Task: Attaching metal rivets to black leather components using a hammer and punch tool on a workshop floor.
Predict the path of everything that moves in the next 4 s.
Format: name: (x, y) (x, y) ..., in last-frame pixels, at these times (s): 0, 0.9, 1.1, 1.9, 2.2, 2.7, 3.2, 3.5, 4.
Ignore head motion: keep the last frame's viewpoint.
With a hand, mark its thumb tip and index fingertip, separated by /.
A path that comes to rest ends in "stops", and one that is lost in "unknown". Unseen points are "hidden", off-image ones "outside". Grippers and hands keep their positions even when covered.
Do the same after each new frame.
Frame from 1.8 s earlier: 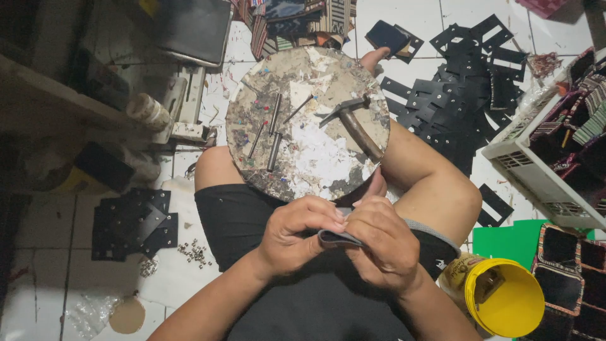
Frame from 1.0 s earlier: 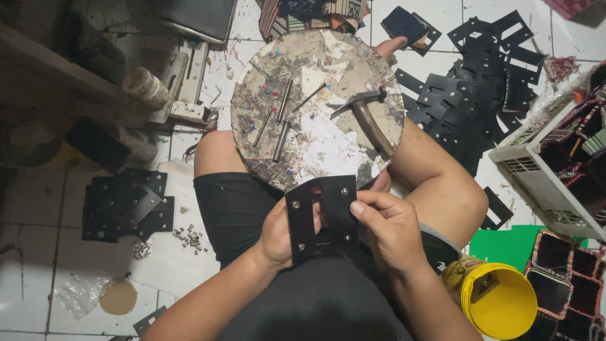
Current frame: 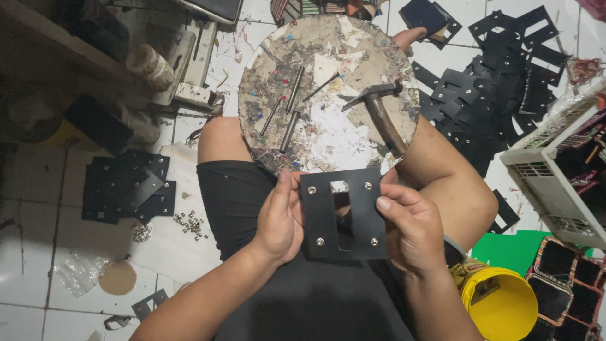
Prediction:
black slotted leather piece with rivets: (343, 215) (350, 215) (351, 214) (354, 217) (353, 217) (351, 216) (348, 213) (346, 208) (346, 201)
left hand: (281, 174)/(309, 181) (312, 189)/(319, 195) (310, 188)/(318, 190) (313, 188)/(322, 186) (313, 188)/(322, 182) (313, 190)/(319, 183) (314, 186)/(323, 181) (314, 186)/(323, 183) (313, 182)/(321, 176)
right hand: (381, 200)/(380, 187) (378, 197)/(380, 184) (381, 195)/(382, 184) (382, 197)/(383, 186) (380, 197)/(381, 186) (380, 195)/(383, 185) (380, 197)/(384, 186) (375, 192)/(379, 183) (371, 187)/(376, 176)

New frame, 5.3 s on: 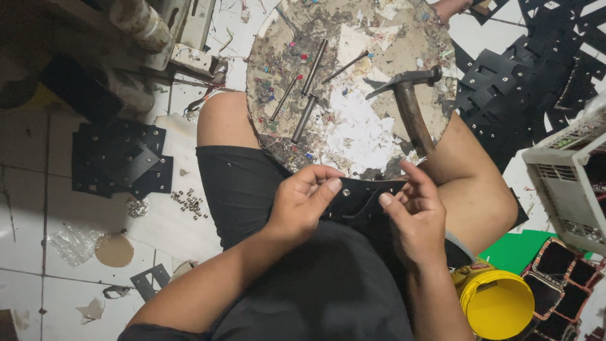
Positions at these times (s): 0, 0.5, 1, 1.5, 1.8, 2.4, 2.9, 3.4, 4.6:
black slotted leather piece with rivets: (360, 201) (365, 212) (360, 190) (359, 159) (345, 160) (343, 157) (346, 158) stops
thick metal punch with flared end: (304, 119) (304, 119) (304, 119) (308, 110) (304, 110) (340, 122) (348, 127) (352, 126) (353, 124)
left hand: (335, 185)/(340, 177) (335, 174)/(339, 171) (342, 173)/(341, 154) (311, 125)/(299, 115) (305, 122)/(298, 120) (350, 134)/(352, 124) (355, 136)/(356, 126) (352, 135)/(353, 128) (349, 137)/(352, 125)
right hand: (384, 196)/(404, 163) (390, 196)/(396, 183) (390, 184)/(403, 168) (386, 161)/(390, 157) (374, 173)/(374, 163) (359, 181)/(359, 167) (361, 179)/(359, 166) (361, 178)/(360, 166) (398, 117)/(419, 102)

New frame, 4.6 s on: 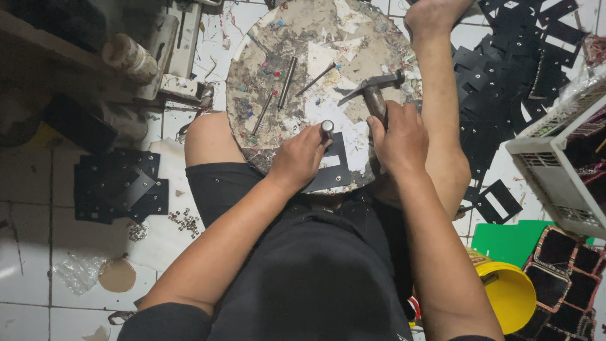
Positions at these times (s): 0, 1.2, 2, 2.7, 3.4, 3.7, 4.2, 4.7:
thick metal punch with flared end: (327, 130) (314, 128) (314, 129) (309, 117) stops
long dark nail: (315, 81) (315, 81) (315, 81) (315, 81) (315, 81) (315, 81) (328, 76) (369, 162)
left hand: (325, 142)/(326, 132) (325, 133)/(323, 126) (321, 130)/(321, 121) (311, 121)/(305, 113) (264, 116)/(256, 118) (277, 106)/(267, 99) (311, 87)/(304, 92) (330, 150)/(328, 130)
right hand: (370, 120)/(387, 104) (363, 131)/(372, 120) (339, 146)/(342, 127) (340, 144)/(345, 127) (343, 147)/(351, 131) (345, 147)/(352, 132) (359, 142)/(364, 131) (372, 166)/(370, 159)

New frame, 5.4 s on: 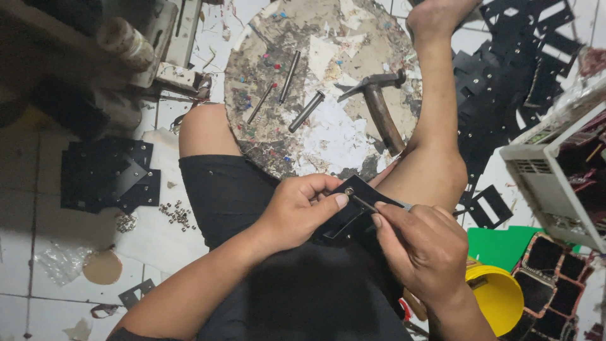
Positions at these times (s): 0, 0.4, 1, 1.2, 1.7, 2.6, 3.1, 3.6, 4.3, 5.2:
black slotted leather piece with rivets: (350, 208) (344, 215) (344, 210) (346, 211) (350, 206) (343, 192) (343, 196) (350, 203) (345, 194) (349, 199)
long dark nail: (366, 206) (362, 214) (361, 212) (362, 214) (356, 209) (364, 195) (358, 196) (358, 203) (349, 193) (364, 200)
left hand: (343, 198)/(350, 195) (339, 206)/(347, 201) (339, 207)/(346, 203) (340, 210)/(346, 207) (341, 208)/(344, 201) (331, 181)/(336, 178) (335, 188)/(340, 185) (338, 197)/(342, 192) (337, 187)/(339, 184) (345, 189)/(349, 189)
right hand: (378, 217)/(377, 209) (373, 230)/(372, 219) (370, 224)/(370, 217) (370, 224)/(369, 217) (371, 227)/(376, 230) (368, 205)/(366, 200) (365, 207)/(365, 201) (368, 209)/(368, 206) (354, 215)/(357, 217) (373, 209)/(372, 206)

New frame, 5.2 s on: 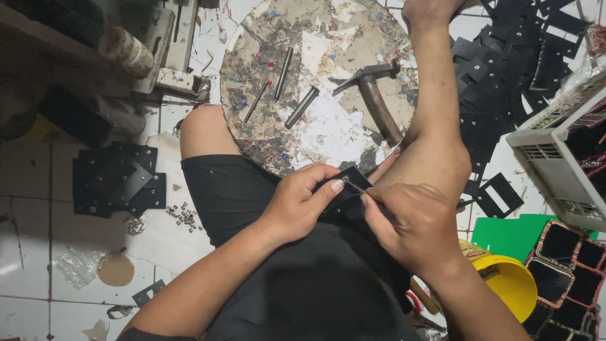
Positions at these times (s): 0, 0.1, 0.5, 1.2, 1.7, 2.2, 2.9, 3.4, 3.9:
black slotted leather piece with rivets: (345, 189) (345, 192) (348, 194) (327, 170) stops
long dark nail: (360, 189) (360, 190) (354, 190) (342, 149) (353, 132) (358, 133) (358, 133) (346, 137) (333, 144)
left hand: (339, 179)/(344, 180) (338, 181)/(345, 180) (341, 190)/(342, 186) (328, 151)/(327, 131) (329, 151)/(328, 134) (329, 149)/(328, 134) (328, 145)/(327, 133) (329, 143)/(335, 131) (331, 145)/(337, 141)
right hand: (369, 198)/(367, 195) (368, 200)/(368, 199) (372, 211)/(378, 208) (350, 155)/(354, 157) (351, 131)/(348, 127) (359, 130)/(355, 127) (355, 132)/(354, 130) (345, 135)/(343, 132) (354, 136)/(354, 125)

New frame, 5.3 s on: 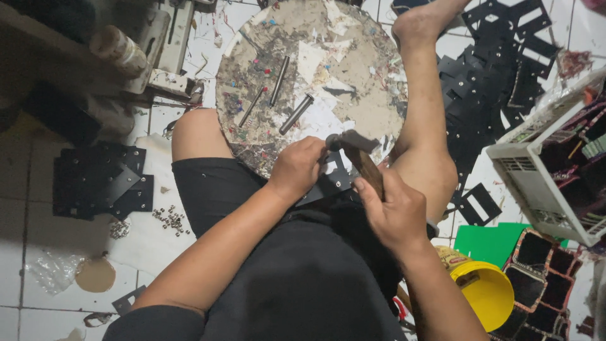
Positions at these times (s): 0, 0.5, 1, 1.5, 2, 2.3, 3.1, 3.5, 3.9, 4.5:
long dark nail: hidden (311, 137) (311, 138) (308, 143) (309, 145) (312, 147) (324, 149) (310, 134) (295, 119) (312, 123)
wooden-handled hammer: (364, 163) (365, 171) (366, 174) (369, 177) (367, 180) (370, 177) (392, 158) (374, 163) (385, 120) (371, 122)
left hand: (318, 154)/(324, 151) (318, 143)/(320, 143) (319, 142)/(322, 143) (320, 146)/(320, 144) (322, 145)/(323, 144) (323, 147)/(324, 145) (325, 152)/(324, 149) (321, 152)/(324, 153) (307, 136)/(307, 135) (318, 157)/(319, 146)
right hand: (362, 179)/(372, 180) (367, 185)/(370, 191) (371, 185)/(370, 194) (370, 182)/(367, 190) (369, 189)/(367, 195) (371, 184)/(368, 191) (394, 176)/(393, 177) (373, 181)/(379, 176) (379, 137)/(395, 139) (331, 161)/(338, 154)

